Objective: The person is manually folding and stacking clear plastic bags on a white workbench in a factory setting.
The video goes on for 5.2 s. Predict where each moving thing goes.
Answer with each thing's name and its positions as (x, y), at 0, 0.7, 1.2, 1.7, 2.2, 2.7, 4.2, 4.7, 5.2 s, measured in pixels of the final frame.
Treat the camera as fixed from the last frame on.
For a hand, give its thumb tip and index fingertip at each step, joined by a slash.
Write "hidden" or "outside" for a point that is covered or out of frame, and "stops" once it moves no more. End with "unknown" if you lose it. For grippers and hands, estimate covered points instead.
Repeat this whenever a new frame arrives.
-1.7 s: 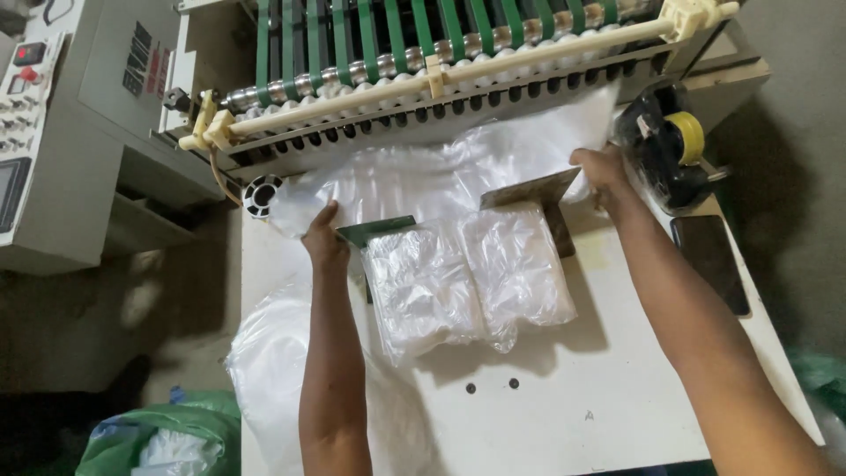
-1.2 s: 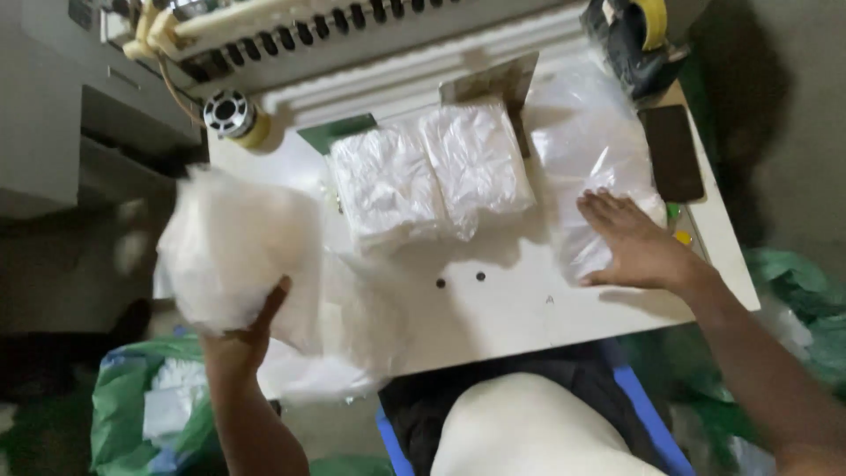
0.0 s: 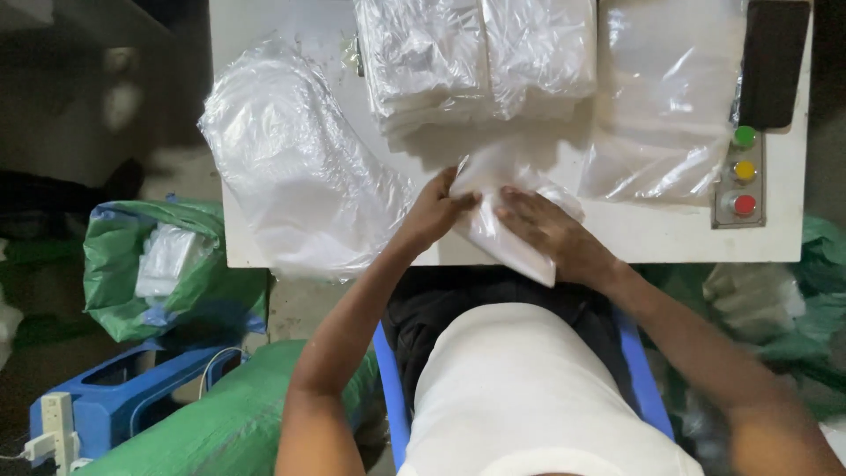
stack of clear plastic bags: (509, 212) (485, 239) (530, 243) (581, 238) (555, 253) (591, 233) (504, 217) (507, 191) (505, 199)
clear plastic wrapper bag: hidden hidden (314, 184) (511, 224) (508, 217) (554, 252) (515, 223) (531, 200) (526, 205)
left hand: (476, 197)/(464, 178) (458, 221)/(443, 199) (339, 211)/(344, 218) (446, 200)/(487, 196) (482, 214)/(475, 215) (453, 221)/(460, 223) (499, 217)/(504, 182) (473, 198)/(475, 163) (468, 210)/(454, 178)
right hand: (510, 270)/(507, 209) (510, 247)/(510, 237) (549, 239)/(550, 226) (606, 275)/(591, 235) (585, 251)/(583, 231) (646, 254)/(629, 221) (513, 184)/(500, 176) (506, 197)/(506, 196) (631, 140)/(617, 127)

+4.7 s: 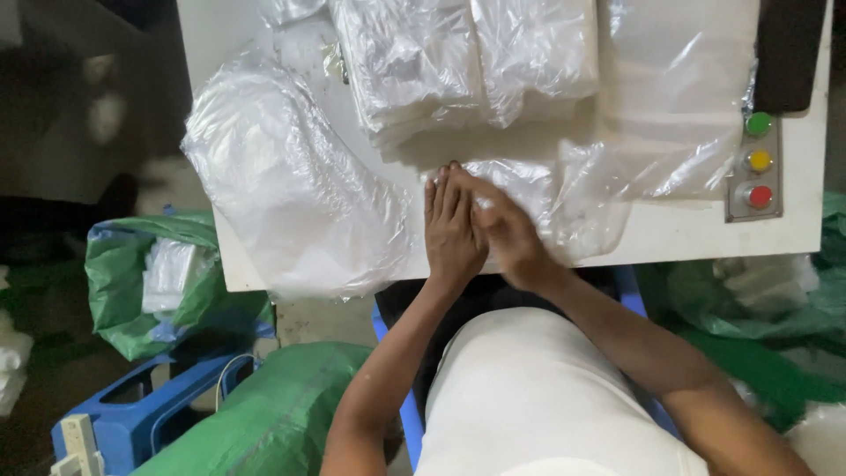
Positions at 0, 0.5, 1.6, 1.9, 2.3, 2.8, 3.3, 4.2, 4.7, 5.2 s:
stack of clear plastic bags: (502, 205) (500, 212) (484, 221) (484, 221) (484, 221) (484, 221) hidden hidden hidden hidden
stack of clear plastic bags: (671, 95) (671, 95) (587, 289) (552, 366) (516, 381) (524, 244) (490, 218) (505, 212) (526, 236) (587, 224)
clear plastic wrapper bag: (529, 209) (524, 213) (511, 216) (511, 216) (511, 216) (511, 216) (511, 216) hidden hidden hidden
clear plastic wrapper bag: hidden hidden hidden hidden hidden hidden hidden hidden (305, 223) (344, 209)
left hand: (468, 208)/(467, 172) (464, 224)/(446, 194) (562, 364)/(550, 355) (503, 369)/(518, 368) (525, 353)/(541, 312) (475, 273)/(458, 229) (490, 224)/(472, 182) (478, 224)/(410, 194) (306, 266)/(285, 273) (383, 228)/(380, 225)
right hand: (502, 217)/(502, 213) (630, 138)/(615, 125) (649, 322)/(654, 268) (573, 382)/(489, 341) (602, 392)/(501, 342) (540, 244)/(547, 224) (422, 272)/(413, 228) (532, 225)/(525, 203) (561, 280)/(544, 236) (615, 243)/(616, 224)

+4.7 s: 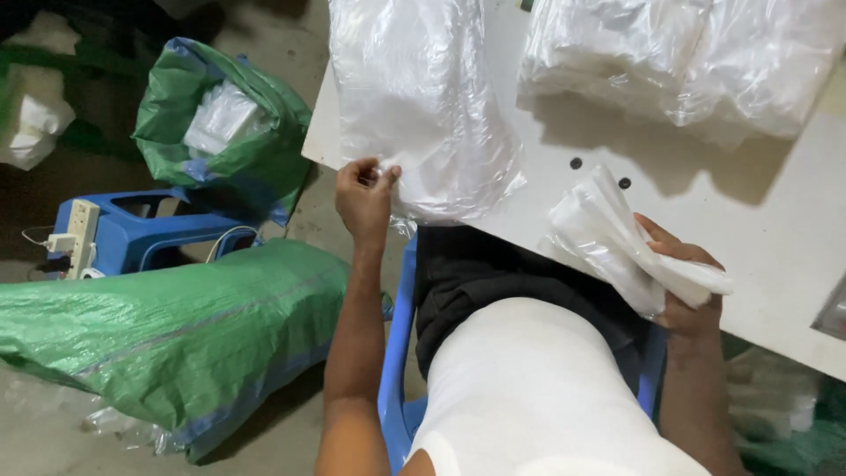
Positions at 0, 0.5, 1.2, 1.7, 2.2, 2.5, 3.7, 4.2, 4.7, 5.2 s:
stack of clear plastic bags: (621, 245) (680, 266) (708, 277) (659, 238) (643, 203) (662, 228) (600, 268) (600, 270) (611, 182) (619, 173)
clear plastic wrapper bag: (416, 126) (470, 129) (618, 237) (619, 209) (665, 222) (663, 228) (608, 256) (604, 264) (611, 182) (619, 173)
left hand: (396, 167)/(373, 163) (497, 166)/(493, 162) (622, 220)/(622, 215) (622, 254)/(620, 261) (717, 387)/(708, 381) (642, 309)/(664, 256) (627, 237)/(636, 209) (622, 235)/(601, 206) (596, 203)/(587, 196) (622, 211)/(628, 197)
right hand: (650, 299)/(654, 251) (705, 294)/(714, 277) (731, 316)/(740, 274) (665, 269)/(689, 240) (726, 208)/(706, 205) (793, 236)/(807, 216) (652, 221)/(658, 218) (638, 237)/(651, 255) outside outside

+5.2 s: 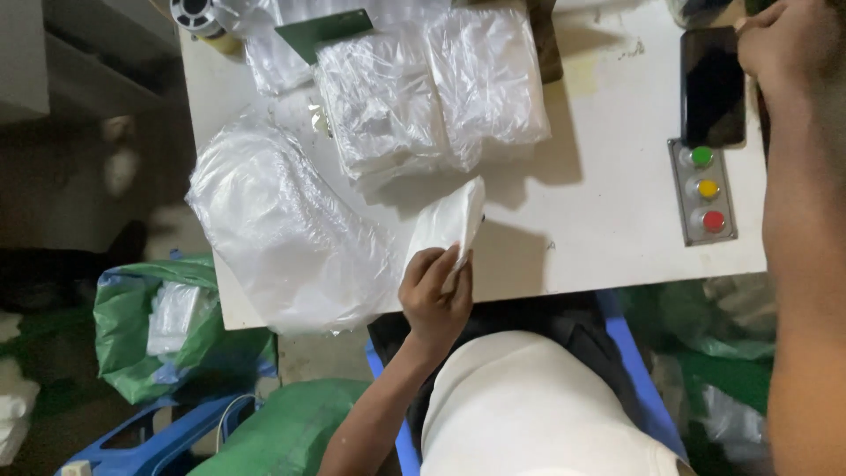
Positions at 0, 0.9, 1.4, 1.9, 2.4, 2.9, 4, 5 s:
stack of clear plastic bags: (446, 231) (530, 131) (488, 77) stops
clear plastic wrapper bag: (446, 231) (530, 131) (488, 77) stops
stack of clear plastic bags: (291, 46) (291, 46) (291, 46) (291, 46) (291, 46) (291, 46) outside (435, 321)
stack of clear plastic bags: hidden hidden outside outside outside outside outside (608, 125)
left hand: (464, 258)/(457, 249) (478, 297)/(468, 265) (403, 93)/(386, 43) (412, 99)/(388, 56) (275, 102)/(306, 111) (288, 113)/(308, 116) outside/(293, 42) (394, 244)/(389, 218)
right hand: (730, 28)/(737, 36) (527, 155)/(543, 122) (431, 72)/(438, 26) (434, 75)/(437, 40) (603, 67)/(592, 70) (586, 88)/(580, 92) outside (515, 233)/(474, 245)

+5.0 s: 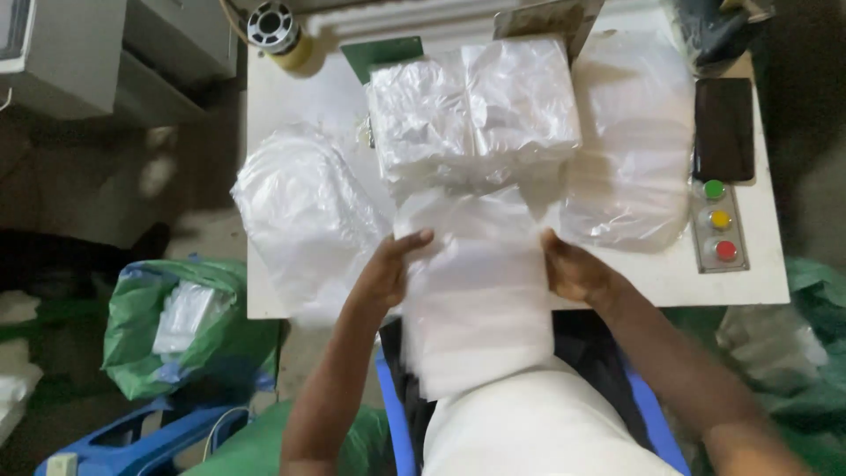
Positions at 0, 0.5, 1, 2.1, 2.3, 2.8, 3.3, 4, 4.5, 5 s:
stack of clear plastic bags: (473, 291) (499, 256) (503, 266) (514, 286) (561, 271) (558, 283) (560, 303) (547, 248) (495, 248) (495, 261)
clear plastic wrapper bag: hidden hidden hidden (330, 239) (354, 249) (537, 276) (516, 283) (518, 235) (506, 254) (502, 263)
left hand: (429, 238)/(423, 218) (466, 287)/(462, 281) (459, 247)/(452, 230) (333, 276)/(332, 286) (407, 250)/(413, 252) (457, 256)/(471, 248) (477, 259)/(468, 256) (493, 279)/(494, 270) (571, 343)/(578, 334) (498, 252)/(471, 206)
right hand: (540, 236)/(499, 248) (540, 273)/(534, 264) (500, 305)/(479, 267) (517, 279)/(528, 269) (571, 268)/(586, 250) (555, 312)/(548, 279) (566, 288)/(570, 261) (543, 256)/(551, 237) (491, 245)/(483, 244) (553, 235)/(535, 233)

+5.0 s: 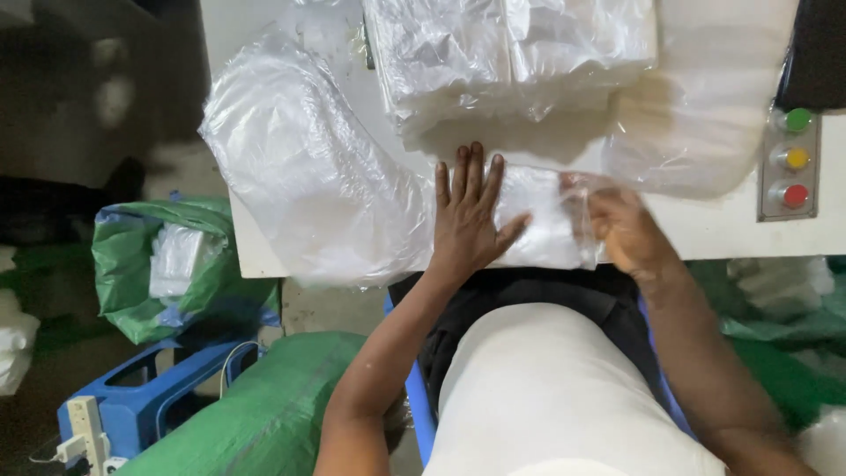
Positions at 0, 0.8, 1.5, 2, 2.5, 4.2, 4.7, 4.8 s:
stack of clear plastic bags: (701, 93) (701, 93) (773, 56) (623, 334) (585, 371) (508, 210) (520, 214) (523, 216)
clear plastic wrapper bag: (529, 218) (548, 206) (576, 223) (576, 223) (576, 223) (576, 223) (525, 236) (521, 245)
left hand: (529, 212)/(498, 154) (484, 210)/(474, 179) (606, 245)/(545, 190) (586, 405)/(580, 312) (526, 352)/(525, 378) (515, 206)/(504, 164) (499, 201)/(457, 167) (501, 201)/(460, 167)
right hand: (593, 188)/(570, 184) (689, 96)/(708, 58) (737, 128)/(780, 69) (661, 379)/(664, 341) (635, 409)/(528, 334) (488, 223)/(498, 169) (564, 195)/(566, 182) (541, 210)/(559, 200)

